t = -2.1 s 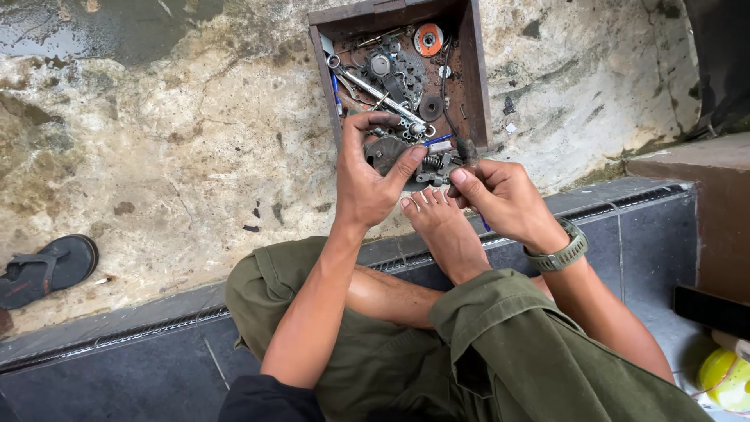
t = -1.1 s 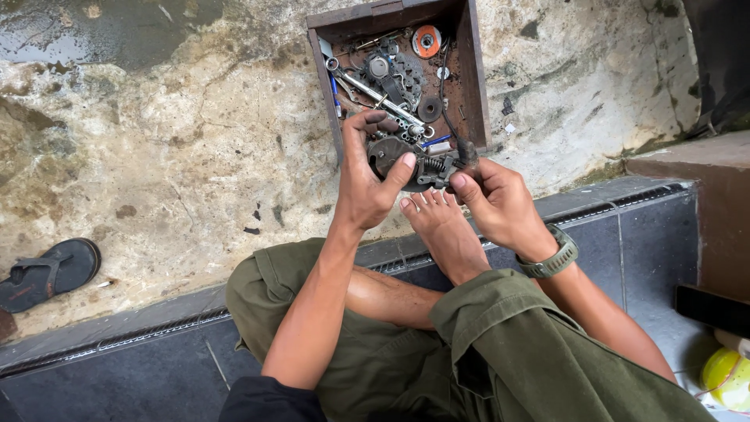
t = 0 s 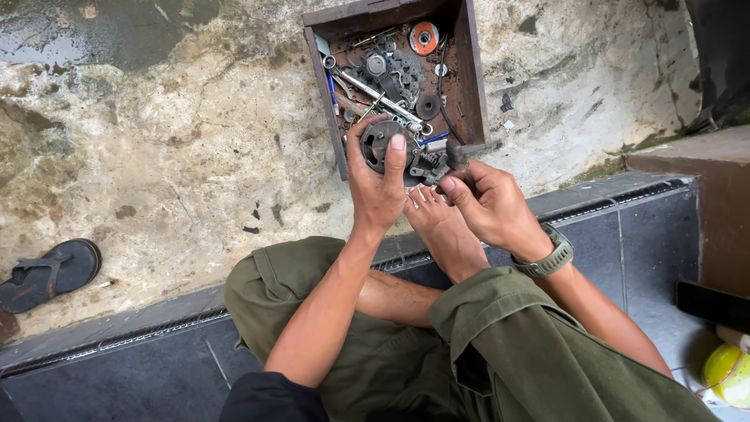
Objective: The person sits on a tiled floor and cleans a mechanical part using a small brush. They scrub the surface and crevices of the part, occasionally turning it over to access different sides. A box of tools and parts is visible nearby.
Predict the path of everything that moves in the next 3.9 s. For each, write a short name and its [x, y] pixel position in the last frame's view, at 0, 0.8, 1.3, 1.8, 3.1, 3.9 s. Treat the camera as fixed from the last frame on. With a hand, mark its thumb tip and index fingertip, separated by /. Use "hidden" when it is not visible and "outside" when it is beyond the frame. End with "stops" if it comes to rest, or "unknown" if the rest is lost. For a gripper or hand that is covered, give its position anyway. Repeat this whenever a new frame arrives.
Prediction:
right hand: [450, 177]/[448, 189] [441, 186]/[443, 174] [442, 188]/[444, 180] [441, 184]/[441, 187] [445, 180]/[441, 190] [437, 181]/[439, 184]

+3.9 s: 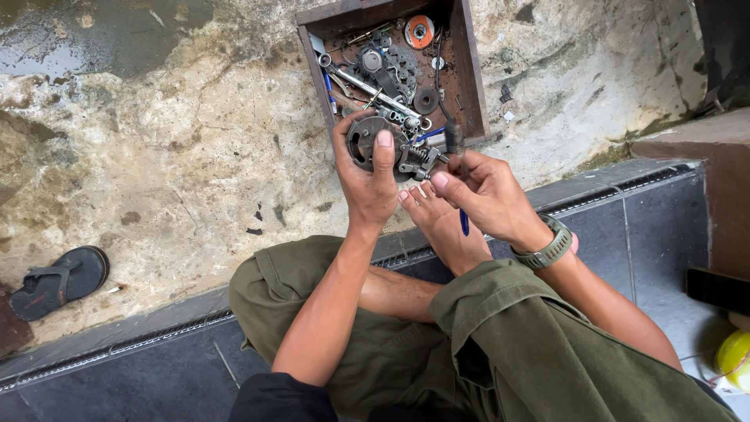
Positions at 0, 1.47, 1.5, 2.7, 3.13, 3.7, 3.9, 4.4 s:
round metal mechanical part with spring: [387, 148] [388, 148] [388, 149] [384, 147] [367, 137] [405, 149] [411, 151] [414, 156]
small blue-handled brush: [458, 173] [457, 174] [458, 175] [470, 166] [483, 157] [506, 147] [501, 140] [479, 151]
small screw with spring: [429, 177] [432, 179] [432, 180] [453, 174] [454, 164] [464, 150] [459, 153] [445, 157]
left hand: [383, 136]/[369, 113] [386, 139]/[371, 114] [386, 138]/[371, 114] [381, 139]/[367, 113] [361, 128]/[346, 102] [403, 143]/[418, 125] [430, 159]/[430, 130] [436, 160]/[439, 141]
right hand: [435, 176]/[437, 179] [440, 170]/[442, 186] [444, 165]/[443, 189] [451, 180]/[450, 163] [457, 171]/[458, 153] [475, 156]/[471, 138] [469, 154]/[466, 138] [457, 158]/[451, 150]

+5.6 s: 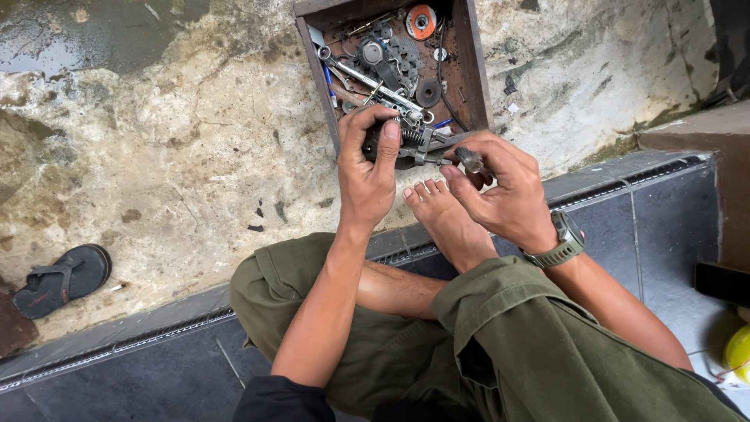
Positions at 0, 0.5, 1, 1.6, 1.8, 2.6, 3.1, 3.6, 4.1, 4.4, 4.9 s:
round metal mechanical part with spring: [400, 143] [404, 145] [405, 146] [402, 146] [401, 145] [404, 151] [401, 169] [393, 164] [398, 159] [393, 165] [429, 171]
small blue-handled brush: [472, 164] [459, 165] [459, 166] [463, 165] [465, 168] [468, 170] [468, 182] [457, 164] [460, 154] [454, 151] [482, 181]
left hand: [392, 127]/[394, 113] [398, 130]/[401, 115] [400, 130]/[403, 117] [397, 129]/[400, 115] [398, 128]/[400, 115] [400, 135]/[399, 121] [390, 155]/[392, 141] [383, 149]/[383, 137] [385, 142]/[386, 128] [386, 152]/[389, 143] [414, 158]/[417, 150]
right hand: [444, 164]/[449, 161] [444, 166]/[452, 167] [449, 169]/[453, 171] [447, 163]/[447, 160] [446, 173]/[449, 156] [450, 177]/[450, 154] [450, 185]/[442, 176] [441, 176]/[436, 163] [445, 171]/[445, 156] [439, 173]/[440, 153] [469, 193]/[466, 173]

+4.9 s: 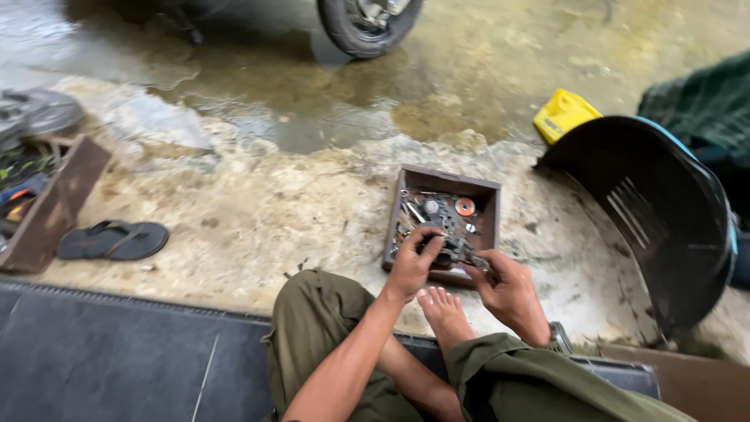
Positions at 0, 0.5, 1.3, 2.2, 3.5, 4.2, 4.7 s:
round metal mechanical part with spring: [445, 251] [441, 242] [439, 238] stops
small blue-handled brush: [480, 265] [476, 256] [476, 256] [464, 262] [465, 265] [466, 260] [470, 259]
right hand: [469, 270]/[471, 257] [468, 257]/[468, 248] [467, 260]/[467, 245] [464, 268]/[458, 245] stops

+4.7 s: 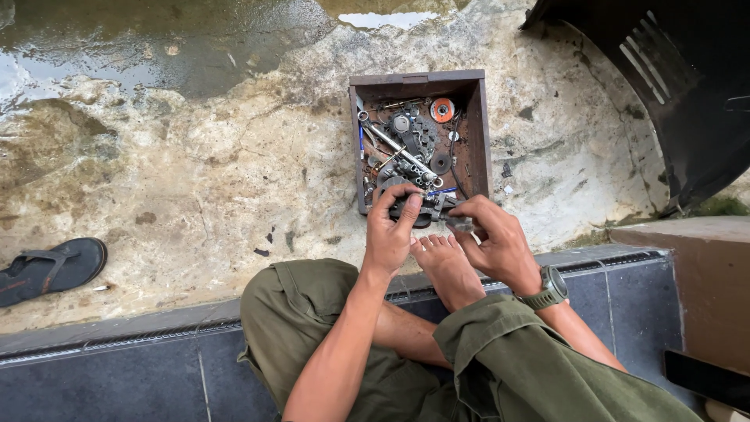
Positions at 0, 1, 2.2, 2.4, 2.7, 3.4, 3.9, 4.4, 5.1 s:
small blue-handled brush: [463, 225] [464, 223] [461, 224] [459, 224] [456, 227] [477, 220] [462, 227] [482, 209] [463, 218]
left hand: [417, 196]/[419, 195] [417, 198]/[419, 195] [420, 198]/[420, 193] [420, 198]/[421, 194] [422, 196]/[423, 193] [428, 201]/[429, 197] [447, 216]/[445, 209] [436, 210]/[436, 203] [435, 210]/[433, 206]
right hand: [452, 225]/[448, 211] [454, 224]/[449, 211] [448, 230]/[447, 212] [450, 228]/[445, 212] [452, 228]/[447, 211] [460, 219]/[456, 205] [457, 222]/[445, 212] [470, 215]/[468, 224] [465, 223]/[447, 215]

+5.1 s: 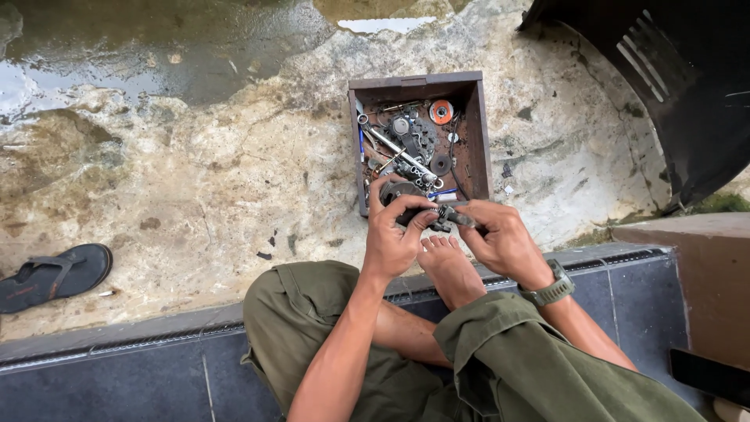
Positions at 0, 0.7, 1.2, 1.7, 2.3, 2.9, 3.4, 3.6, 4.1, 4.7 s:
small blue-handled brush: [462, 218] [471, 207] [477, 208] stops
right hand: [464, 222]/[447, 215] [461, 217]/[460, 215] [460, 218]/[462, 219] [466, 201]/[459, 234] [465, 206]/[457, 214] [460, 213]/[458, 211] [461, 214]/[459, 211] [469, 206]/[466, 228] [456, 212]/[459, 203] [464, 213]/[460, 218]

